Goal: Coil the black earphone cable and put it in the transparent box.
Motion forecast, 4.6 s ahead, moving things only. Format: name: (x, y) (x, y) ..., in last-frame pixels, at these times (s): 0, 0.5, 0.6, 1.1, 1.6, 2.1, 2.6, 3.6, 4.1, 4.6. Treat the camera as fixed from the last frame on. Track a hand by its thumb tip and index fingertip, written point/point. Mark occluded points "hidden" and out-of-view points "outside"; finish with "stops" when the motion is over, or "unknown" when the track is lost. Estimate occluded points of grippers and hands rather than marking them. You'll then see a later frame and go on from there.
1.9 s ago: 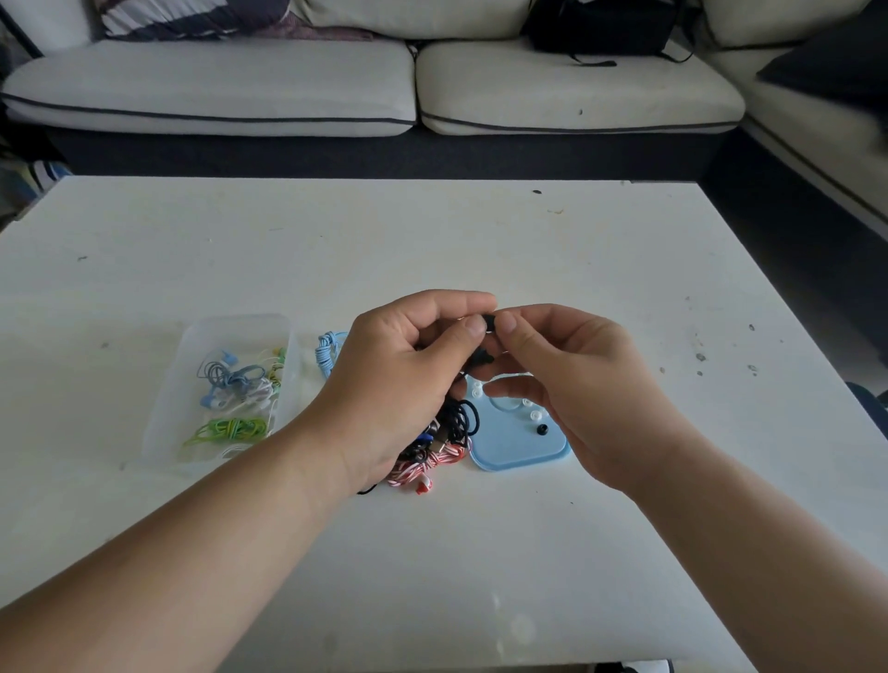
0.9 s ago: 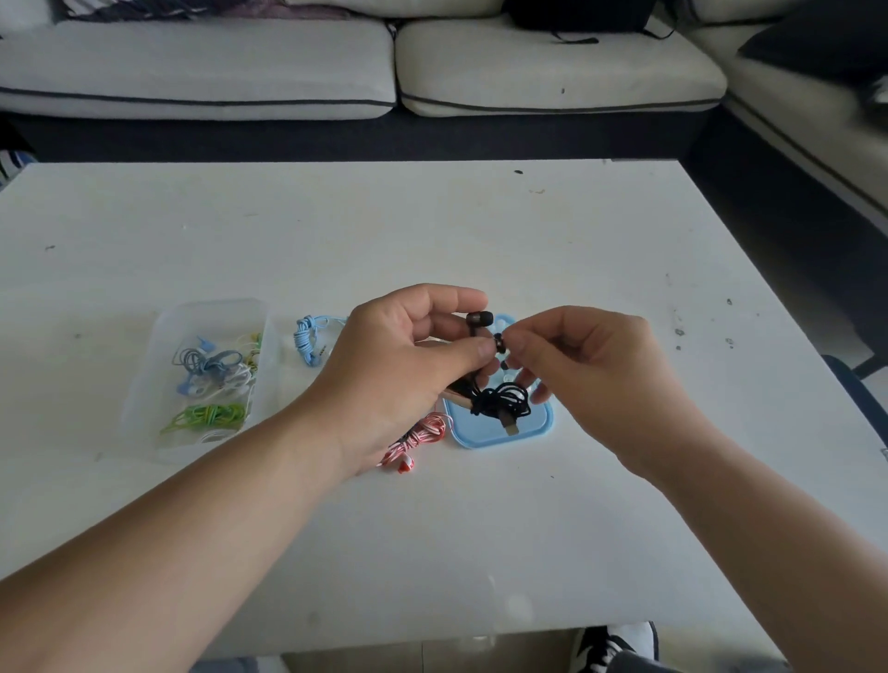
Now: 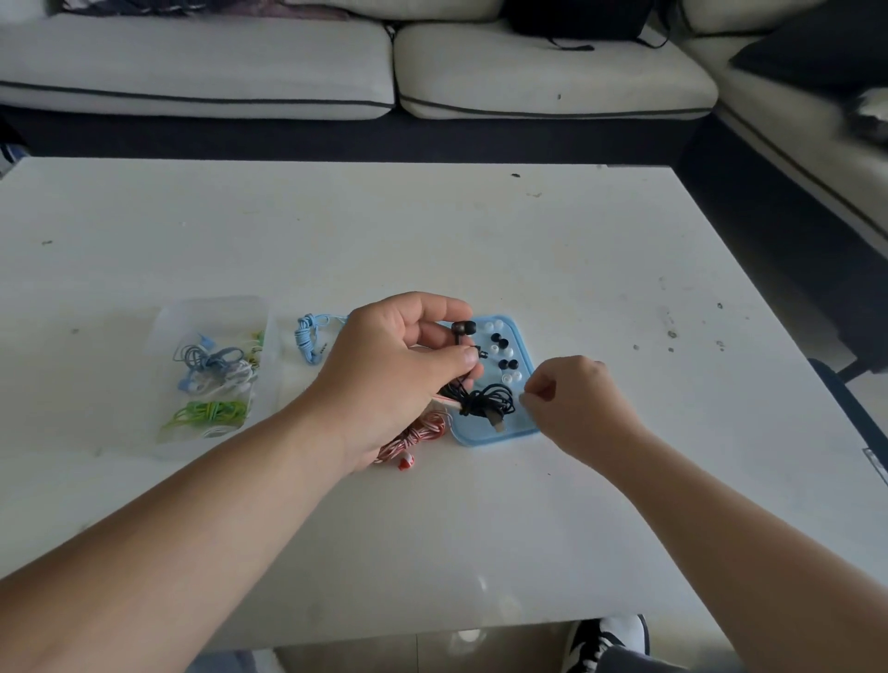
black earphones with USB plug and rose-gold remote: (480, 397) (469, 365) (471, 364) (472, 358) (469, 355) (471, 353) (472, 352) (466, 349) stops
black silicone ear tip: hidden (484, 310) (480, 308) (479, 302) (478, 300) (483, 301) (486, 299) (471, 289) stops
left hand: (470, 356)/(470, 316) (458, 319)/(459, 273) (461, 318)/(462, 271) (457, 309)/(458, 263) (454, 305)/(457, 258) (455, 303)/(463, 263) (459, 305)/(470, 269) (447, 297)/(444, 258) stops
right hand: (536, 399)/(533, 409) (495, 327)/(483, 320) (493, 324)/(483, 315) (495, 321)/(481, 310) (490, 317)/(475, 309) (493, 318)/(471, 305) (494, 312)/(478, 303) (484, 300)/(469, 300) (478, 302)/(469, 308) (480, 295)/(468, 303)

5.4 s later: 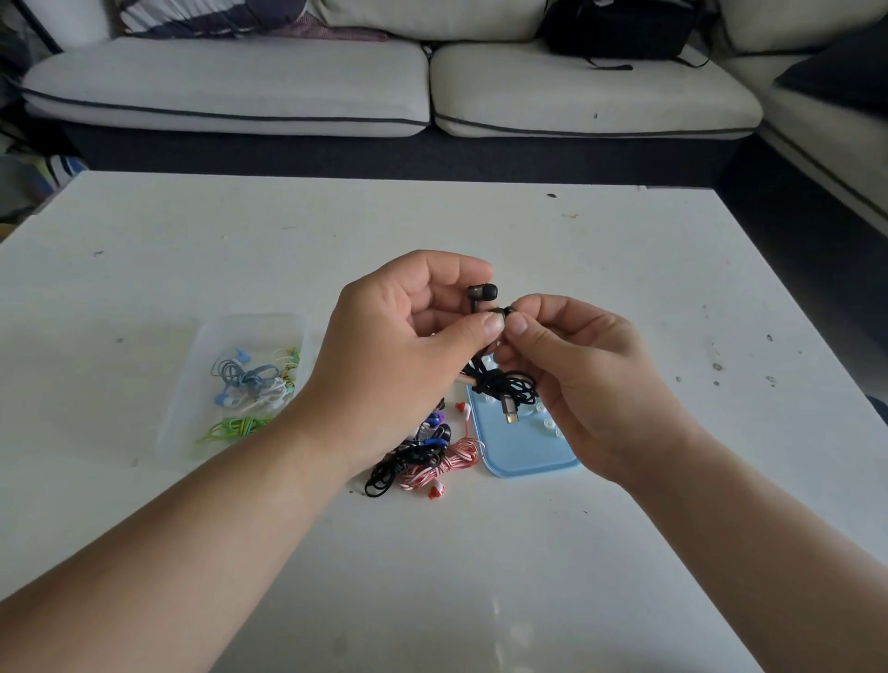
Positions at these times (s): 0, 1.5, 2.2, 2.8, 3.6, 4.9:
black earphones with USB plug and rose-gold remote: (505, 383) (510, 377) (511, 374) (504, 367) (498, 369) (486, 392)
black silicone ear tip: (508, 314) (513, 302) (511, 306) (501, 301) (494, 306) (492, 331)
left hand: (493, 325)/(490, 276) (492, 313)/(487, 274) (489, 312)/(484, 273) (484, 306)/(478, 274) (478, 310)/(472, 276) (476, 336)/(479, 302)
right hand: (514, 327)/(507, 325) (523, 320)/(512, 314) (524, 321)/(509, 320) (507, 313)/(501, 316) (515, 314)/(501, 317) (502, 343)/(497, 337)

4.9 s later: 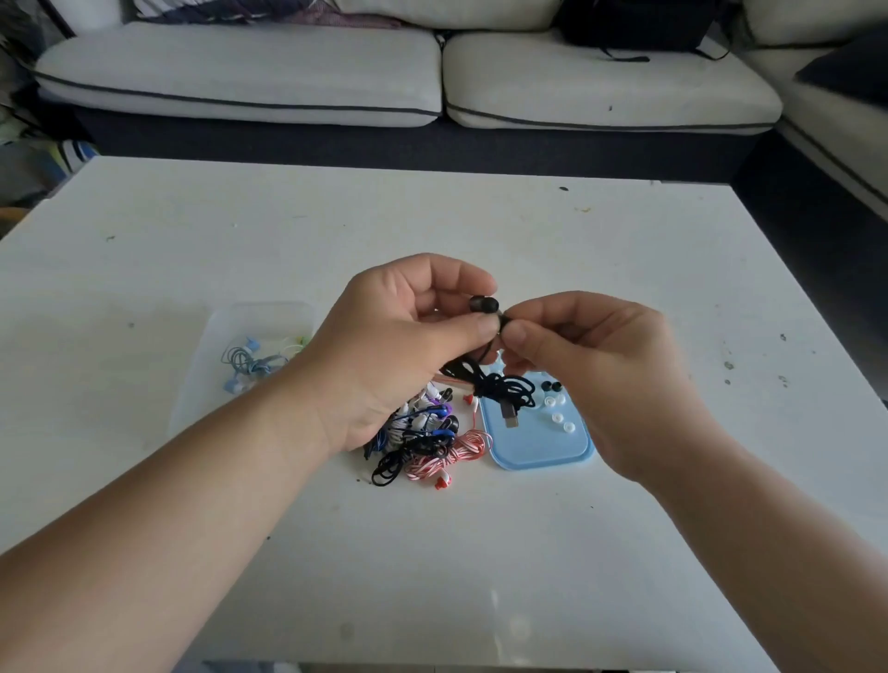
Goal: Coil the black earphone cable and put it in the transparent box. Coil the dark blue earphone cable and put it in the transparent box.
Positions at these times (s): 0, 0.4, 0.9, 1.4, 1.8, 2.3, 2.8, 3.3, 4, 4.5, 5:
black earphones with USB plug and rose-gold remote: (497, 384) (505, 375) (507, 395) (504, 377) (475, 392) (260, 383) (276, 427) (240, 420) stops
dark blue earphones: (407, 434) (407, 434) (407, 434) (407, 434) (407, 434) (407, 434) (407, 434) (399, 407) (435, 306) (437, 324) (470, 410)
black silicone ear tip: (504, 323) (513, 316) (517, 338) (513, 324) (469, 341) hidden hidden hidden hidden hidden hidden
left hand: (488, 327)/(492, 293) (491, 318)/(493, 275) (504, 344)/(509, 306) (496, 326)/(496, 288) (454, 344)/(453, 312) (236, 345)/(253, 325) (237, 385)/(251, 391) (399, 418)/(394, 378) (419, 287)/(414, 287) (450, 330)/(465, 300) (516, 421)/(507, 386)
right hand: (513, 335)/(509, 329) (535, 326)/(519, 316) (533, 347)/(513, 334) (543, 327)/(510, 329) (478, 349)/(472, 352) (326, 381)/(317, 390) (364, 377)/(357, 391) (438, 401)/(432, 417) (414, 373)/(402, 365) (516, 339)/(490, 331) (518, 373)/(507, 378)

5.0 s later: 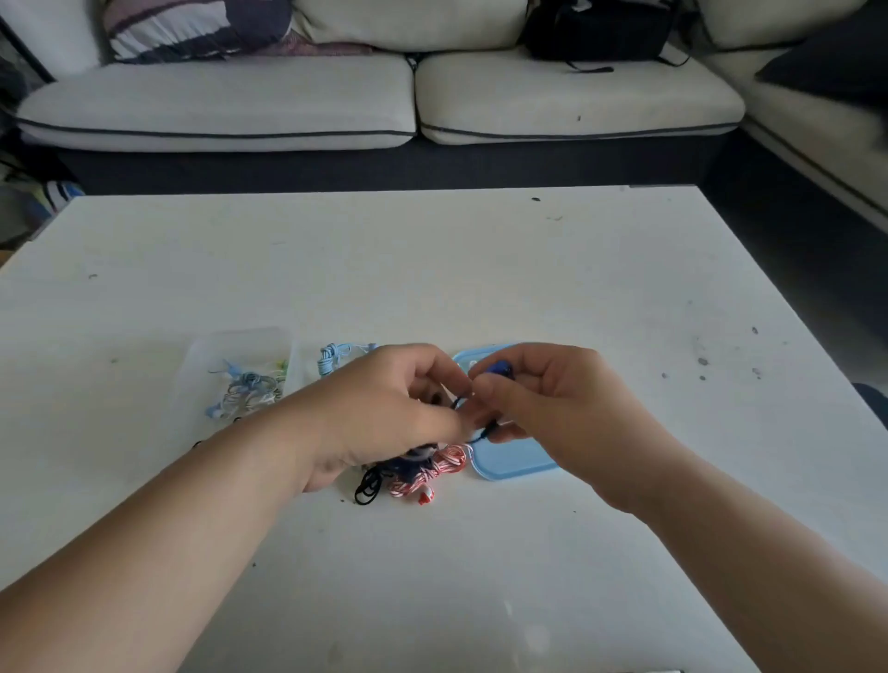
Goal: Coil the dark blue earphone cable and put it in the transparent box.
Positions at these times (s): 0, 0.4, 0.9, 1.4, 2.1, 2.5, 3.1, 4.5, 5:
dark blue earphones: (451, 423) (463, 456) (464, 455) (467, 443) (457, 446) (466, 455) (463, 448) stops
black silicone ear tip: (534, 394) (534, 394) (534, 394) (534, 394) (534, 394) (534, 394) hidden (485, 352) (482, 357)
left hand: (483, 432)/(475, 398) (485, 399)/(487, 382) (475, 398)/(464, 390) (474, 384)/(478, 374) (475, 372)/(485, 363) (487, 390)/(500, 381) (468, 377)/(481, 372) (465, 352)/(483, 348) (464, 357)/(479, 358)
right hand: (485, 385)/(474, 391) (471, 405)/(475, 408) (477, 425)/(480, 411) (499, 407)/(479, 393) (554, 370)/(543, 376) (549, 386)/(548, 397) (561, 390)/(551, 403) (500, 360)/(481, 356) (495, 363)/(476, 360)

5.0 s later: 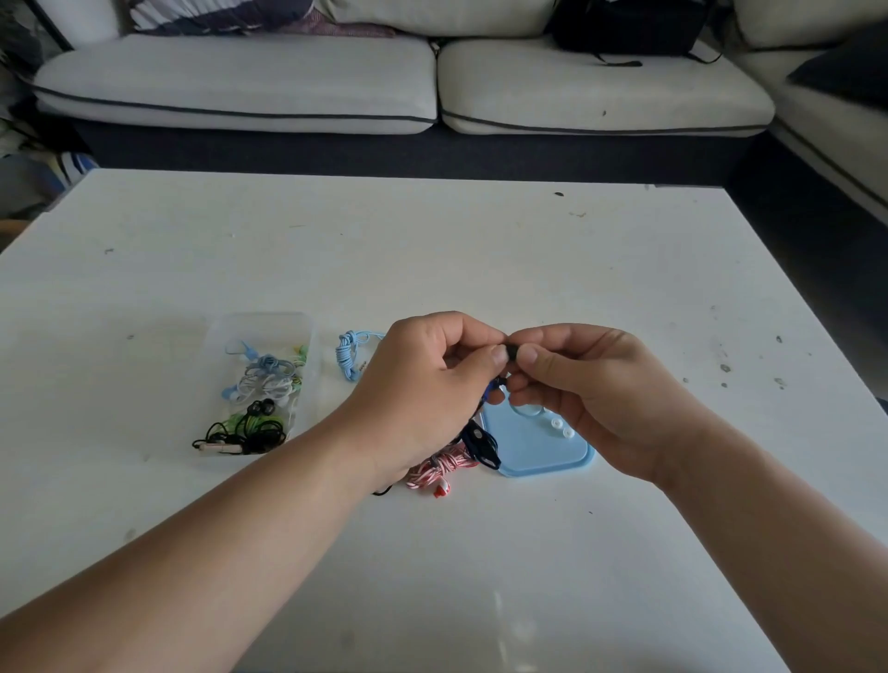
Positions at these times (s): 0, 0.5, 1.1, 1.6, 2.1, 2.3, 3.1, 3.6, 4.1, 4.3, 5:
dark blue earphones: (477, 437) (477, 422) (478, 421) (478, 409) (485, 402) (498, 413) (494, 428) (487, 417) stops
black silicone ear tip: (512, 352) (511, 338) (509, 339) (496, 329) (495, 329) hidden hidden hidden hidden hidden hidden
black silicone ear tip: hidden hidden hidden hidden hidden hidden (548, 398) (537, 373) (522, 336) stops
left hand: (493, 352)/(509, 354) (488, 334)/(505, 326) (491, 338)/(506, 329) (482, 331)/(495, 317) (475, 333)/(496, 319) (503, 338)/(509, 329) (505, 358)/(512, 346) (496, 339)/(503, 329) (500, 340)/(512, 331) (500, 337)/(515, 331) (501, 342)/(518, 338)
right hand: (528, 360)/(506, 355) (527, 346)/(503, 343) (526, 349)/(501, 351) (501, 366)/(500, 367) (516, 349)/(517, 347) (521, 345)/(517, 339) (565, 395)/(558, 407) (551, 359)/(545, 363) (539, 349)/(520, 334) (537, 352)/(520, 335) (534, 349)/(518, 342)

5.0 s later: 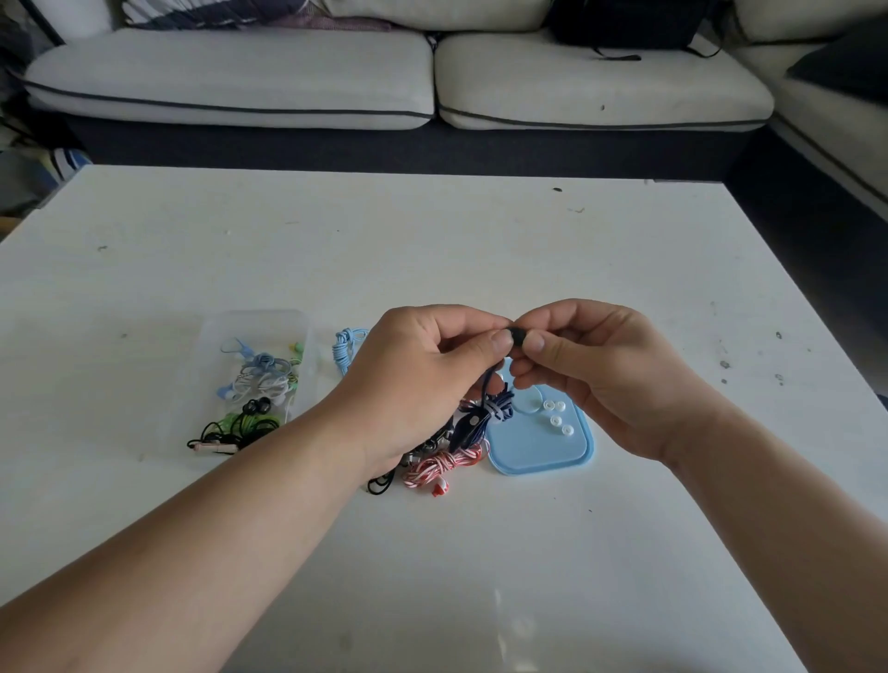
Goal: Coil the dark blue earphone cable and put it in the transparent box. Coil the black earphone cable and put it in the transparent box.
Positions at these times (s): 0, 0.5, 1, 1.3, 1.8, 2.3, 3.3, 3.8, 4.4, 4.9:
dark blue earphones: (480, 412) (481, 410) (480, 410) (465, 407) (416, 375) (230, 332) (212, 380) stops
plain black earphones: (400, 465) (400, 465) (400, 465) (400, 465) (400, 465) (400, 465) (423, 441) (425, 381) (425, 359) (438, 340)
black silicone ear tip: (518, 336) (520, 328) (510, 329) (498, 328) (428, 303) (253, 315) hidden hidden hidden hidden
left hand: (499, 339)/(516, 335) (502, 336)/(513, 322) (497, 336)/(505, 322) (485, 335)/(491, 327) (409, 307)/(415, 288) (240, 336)/(244, 294) (396, 436)/(403, 437) (420, 383)/(416, 372) (463, 340)/(466, 326) (454, 346)/(467, 309)
right hand: (532, 346)/(516, 339) (536, 338)/(514, 338) (521, 337)/(509, 347) (509, 331)/(504, 342) (422, 370)/(418, 371) (310, 371)/(288, 352) (446, 405)/(435, 429) (462, 425)/(457, 442) (465, 419)/(437, 366) (463, 380)/(442, 358)

